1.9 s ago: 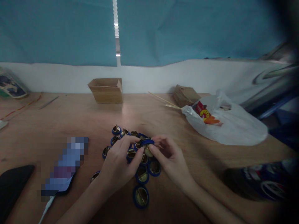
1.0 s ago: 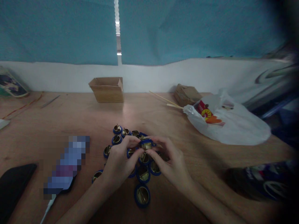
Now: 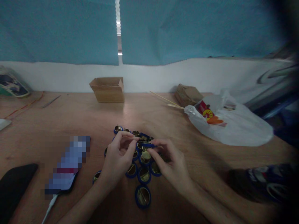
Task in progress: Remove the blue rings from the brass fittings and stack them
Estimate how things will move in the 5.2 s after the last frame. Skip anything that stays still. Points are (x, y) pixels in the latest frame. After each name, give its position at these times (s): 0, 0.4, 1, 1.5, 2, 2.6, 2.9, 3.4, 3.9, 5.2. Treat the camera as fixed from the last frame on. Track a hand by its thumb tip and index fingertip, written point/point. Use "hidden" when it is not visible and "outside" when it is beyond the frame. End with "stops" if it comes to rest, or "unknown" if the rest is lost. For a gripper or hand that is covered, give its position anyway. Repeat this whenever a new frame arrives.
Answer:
blue ring: (149, 146) (149, 142) (147, 143) (146, 143) (147, 142) (148, 144) (148, 145) (148, 146) (145, 144) (132, 155)
left hand: (136, 139)/(135, 140) (144, 150)/(145, 140) (141, 148)/(142, 142) (139, 149)/(139, 144) (142, 150)/(140, 143) (142, 151)/(140, 145) (143, 152)/(141, 146) (142, 149)/(141, 145) (141, 147)/(139, 143) (135, 149)/(136, 143)
right hand: (150, 149)/(151, 144) (152, 146)/(154, 142) (148, 152)/(151, 142) (148, 152)/(151, 141) (151, 150)/(154, 141) (151, 150)/(155, 144) (151, 150)/(155, 145) (150, 151)/(154, 146) (157, 142)/(156, 138) (154, 146)/(152, 145)

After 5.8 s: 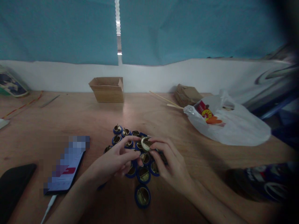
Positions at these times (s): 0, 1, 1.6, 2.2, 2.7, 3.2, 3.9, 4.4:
brass fitting: (146, 144) (145, 149) (144, 148) (147, 150) (146, 149) (139, 139) (138, 141) (147, 147)
left hand: (141, 150)/(141, 142) (145, 146)/(149, 150) (146, 147)/(146, 146) (151, 154)/(150, 148) (147, 148)/(148, 148) (137, 137)/(139, 135) (142, 143)/(140, 136) (148, 153)/(146, 139)
right hand: (154, 151)/(150, 150) (148, 158)/(148, 159) (152, 155)/(147, 152) (151, 158)/(159, 169) (152, 160)/(162, 170) (167, 131)/(162, 138) (166, 137)/(160, 136) (155, 141)/(153, 138)

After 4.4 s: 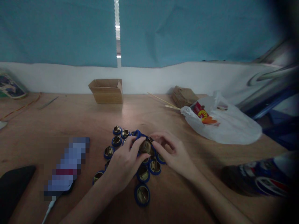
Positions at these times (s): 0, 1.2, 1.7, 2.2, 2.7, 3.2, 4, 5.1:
brass fitting: (146, 147) (157, 129) (152, 130) stops
blue ring: hidden (143, 144) (143, 145) (144, 146) (144, 150) (147, 149) hidden (169, 132)
left hand: (147, 152)/(145, 139) (144, 152)/(149, 147) (143, 148)/(150, 150) (141, 141)/(144, 144) (141, 141)/(143, 144) (142, 143)/(143, 148) (138, 146)/(139, 149) (138, 146)/(140, 147)
right hand: (154, 141)/(152, 138) (158, 131)/(157, 128) (152, 132)/(150, 128) (155, 146)/(151, 139) (145, 161)/(147, 142) (148, 156)/(147, 142) unknown

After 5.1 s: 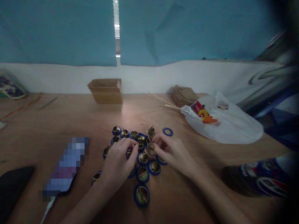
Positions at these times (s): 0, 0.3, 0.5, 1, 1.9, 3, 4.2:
brass fitting: (151, 149) (155, 148) (151, 150) (146, 148) (147, 146) (148, 149) (145, 146)
blue ring: (151, 151) (155, 151) (151, 153) (146, 142) (145, 143) (147, 147) (145, 145)
left hand: (137, 146)/(139, 147) (151, 161)/(152, 142) (146, 154)/(151, 148) (141, 143)/(144, 149) (141, 149)/(143, 140) (139, 152)/(144, 142) (137, 148)/(137, 143)
right hand: (155, 144)/(153, 144) (154, 142)/(154, 142) (151, 143)/(151, 143) (149, 148)/(149, 143) (153, 151)/(153, 140) (150, 156)/(154, 144) (148, 155)/(150, 144)

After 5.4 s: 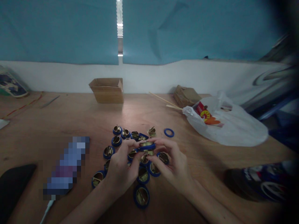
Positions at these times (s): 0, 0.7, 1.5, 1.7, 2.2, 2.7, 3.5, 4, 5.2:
blue ring: (147, 147) (148, 148) (149, 150) (149, 150) (148, 152) (144, 156) (139, 158) stops
left hand: (139, 150)/(139, 146) (139, 153)/(141, 149) (141, 155)/(142, 153) (141, 153)/(142, 151) (140, 151)/(141, 147) (138, 151)/(141, 148) (138, 153)/(146, 147) (142, 153)/(150, 147) (144, 147)/(150, 147)
right hand: (150, 155)/(155, 143) (150, 156)/(156, 146) (151, 155)/(157, 152) (151, 156)/(158, 151) (152, 159)/(155, 149) (158, 155)/(154, 151) (149, 160)/(152, 161) (148, 158)/(151, 151) (149, 155)/(149, 151)

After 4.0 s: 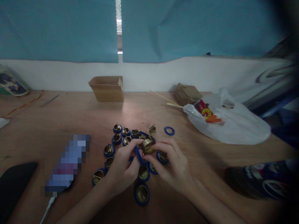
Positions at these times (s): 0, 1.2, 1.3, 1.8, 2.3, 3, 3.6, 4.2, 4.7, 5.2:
brass fitting: (149, 146) (148, 146) (149, 146) (145, 147) (151, 145) (156, 114) (142, 123) stops
blue ring: (139, 155) (138, 155) (139, 155) (134, 152) (135, 150) (139, 153) (141, 142) (143, 145) (170, 130) (170, 130)
left hand: (142, 151)/(150, 145) (144, 146)/(150, 146) (145, 146)/(150, 145) (141, 140)/(146, 152) (141, 140)/(145, 146) (140, 149)/(139, 152) (141, 143)/(140, 147) (142, 144)/(141, 150) (141, 148)/(145, 149) (141, 149)/(144, 150)
right hand: (148, 156)/(151, 149) (150, 153)/(149, 150) (149, 154)/(149, 149) (152, 155)/(147, 136) (151, 149)/(150, 137) (154, 116)/(156, 114) (141, 121)/(143, 121) (142, 154)/(137, 135) (169, 132)/(168, 126) (169, 132)/(169, 128)

